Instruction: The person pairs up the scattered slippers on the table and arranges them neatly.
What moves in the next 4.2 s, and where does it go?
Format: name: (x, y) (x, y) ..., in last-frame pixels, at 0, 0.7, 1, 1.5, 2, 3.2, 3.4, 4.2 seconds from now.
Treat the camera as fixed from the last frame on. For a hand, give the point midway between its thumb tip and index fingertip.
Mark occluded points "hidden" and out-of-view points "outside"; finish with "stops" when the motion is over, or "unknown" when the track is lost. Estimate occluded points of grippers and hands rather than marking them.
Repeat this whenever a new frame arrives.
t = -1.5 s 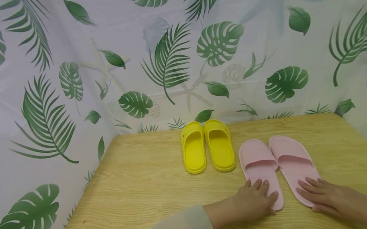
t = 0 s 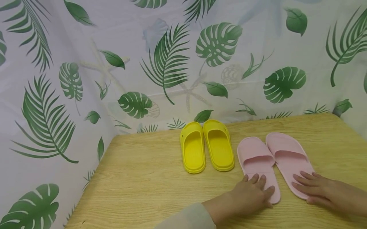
pink slipper: (258, 168) (257, 165) (257, 164) (257, 163) (256, 161) (255, 159) (255, 159) (254, 155)
pink slipper: (290, 164) (290, 162) (289, 161) (288, 159) (288, 157) (287, 155) (287, 154) (285, 152)
right hand: (293, 185) (292, 183) (291, 182) (291, 180) (290, 178) (285, 175) (285, 175) (285, 172)

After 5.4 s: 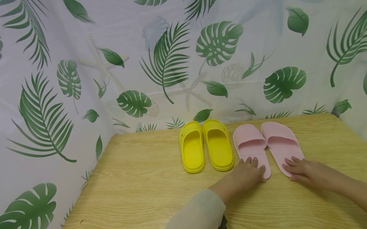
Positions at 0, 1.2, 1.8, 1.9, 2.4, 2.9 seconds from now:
pink slipper: (252, 150) (250, 145) (250, 143) (250, 142) stops
pink slipper: (283, 148) (281, 143) (279, 140) stops
left hand: (264, 169) (263, 163) (262, 159) (261, 159) (260, 157) (260, 156)
right hand: (283, 167) (280, 162) (279, 159) stops

